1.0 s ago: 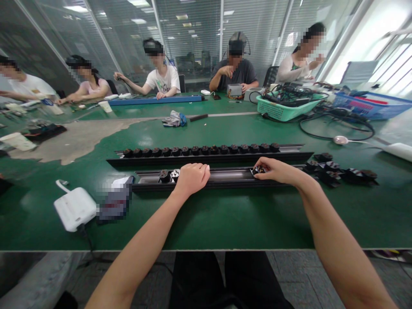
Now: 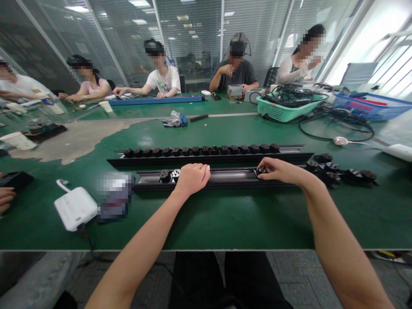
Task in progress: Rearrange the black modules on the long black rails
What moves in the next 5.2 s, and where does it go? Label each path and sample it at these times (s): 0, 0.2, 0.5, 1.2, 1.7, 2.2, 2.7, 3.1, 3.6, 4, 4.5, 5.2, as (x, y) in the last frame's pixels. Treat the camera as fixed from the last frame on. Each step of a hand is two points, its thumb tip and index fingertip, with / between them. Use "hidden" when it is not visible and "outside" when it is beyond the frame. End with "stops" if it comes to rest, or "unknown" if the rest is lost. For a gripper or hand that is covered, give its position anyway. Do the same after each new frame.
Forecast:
black socket module: (263, 171) (264, 171) (264, 170) (267, 171) (272, 170) (276, 170) (279, 170) (282, 170) stops
right hand: (259, 176)/(260, 171) (259, 176)/(260, 171) (259, 176)/(260, 171) (263, 176)/(263, 172) (267, 175)/(268, 171) (271, 175)/(271, 171) (275, 175)/(274, 171) (277, 174)/(277, 171) (278, 174)/(278, 171) (278, 175)/(277, 170) (277, 175)/(277, 170) (276, 172)/(279, 171)

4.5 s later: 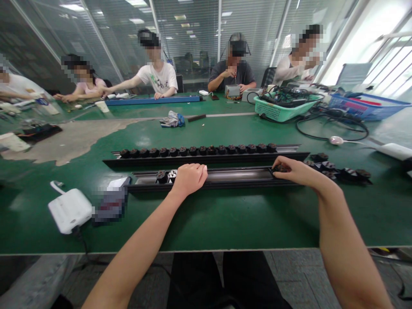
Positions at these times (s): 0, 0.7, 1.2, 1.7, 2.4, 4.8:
black socket module: (281, 169) (281, 168) (282, 168) (282, 167) (286, 167) (304, 167)
right hand: (274, 174)/(274, 170) (272, 171)/(276, 171) (275, 172)/(276, 170) (275, 172)/(276, 171) (278, 172)/(280, 170) (296, 169)/(297, 169)

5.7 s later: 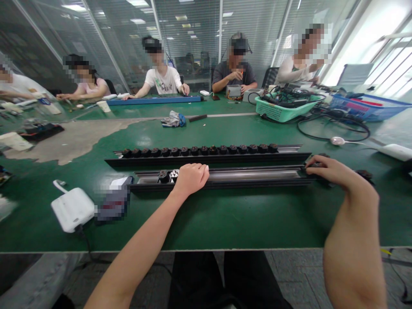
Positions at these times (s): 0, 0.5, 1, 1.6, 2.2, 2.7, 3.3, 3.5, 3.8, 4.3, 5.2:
black socket module: (314, 168) hidden hidden (351, 175) stops
black socket module: hidden hidden hidden (202, 173) (199, 173) (199, 173) (207, 174) (207, 173) (210, 173) (219, 172) (223, 173)
left hand: (207, 169)/(204, 173) (207, 169)/(203, 174) (207, 169)/(204, 174) (196, 162)/(194, 165) (193, 162)/(190, 170) stops

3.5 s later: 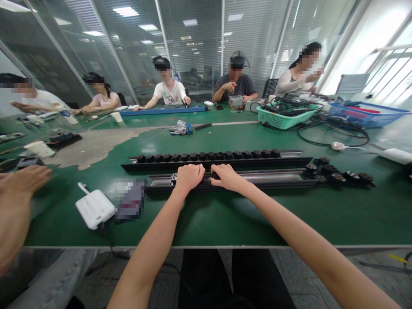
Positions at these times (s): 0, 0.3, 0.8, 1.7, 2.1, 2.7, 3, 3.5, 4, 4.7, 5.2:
black socket module: (216, 175) (219, 175) (227, 174) (230, 175) (234, 174) (237, 174) (238, 174) (240, 174) (245, 172) (247, 173) (252, 173)
right hand: (211, 180)/(212, 175) (214, 180)/(214, 175) (222, 179)/(223, 176) (226, 178)/(227, 176) (229, 178)/(230, 176) (232, 178)/(233, 175) (234, 178)/(234, 175) (236, 178)/(237, 175) (240, 178)/(241, 174) (241, 178)/(242, 175) (248, 177)/(248, 174)

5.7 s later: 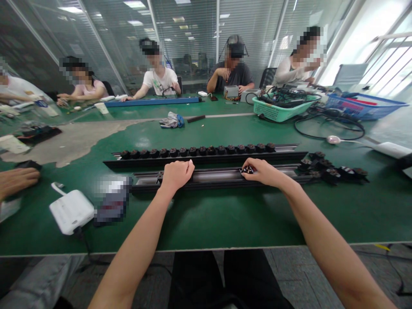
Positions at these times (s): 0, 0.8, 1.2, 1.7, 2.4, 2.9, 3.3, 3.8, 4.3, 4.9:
black socket module: (247, 171) (257, 170) (261, 169) (261, 170) (263, 168) (265, 168) (269, 168) stops
right hand: (243, 174)/(244, 171) (253, 174)/(252, 170) (258, 174)/(257, 170) (258, 175)/(258, 170) (259, 174)/(257, 170) (261, 174)/(259, 171) (263, 172)/(264, 170) (262, 171)/(265, 169) (262, 169)/(265, 168) (265, 170)/(268, 169)

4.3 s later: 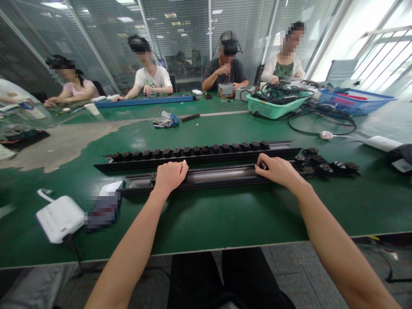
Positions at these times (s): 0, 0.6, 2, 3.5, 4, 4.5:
black socket module: (263, 165) (265, 165) (274, 163) (276, 165) (277, 164) (281, 164)
right hand: (256, 167)/(259, 166) (259, 168)/(263, 167) (267, 165)/(273, 164) (268, 167)/(273, 166) (269, 167)/(275, 165) (272, 166)/(278, 164)

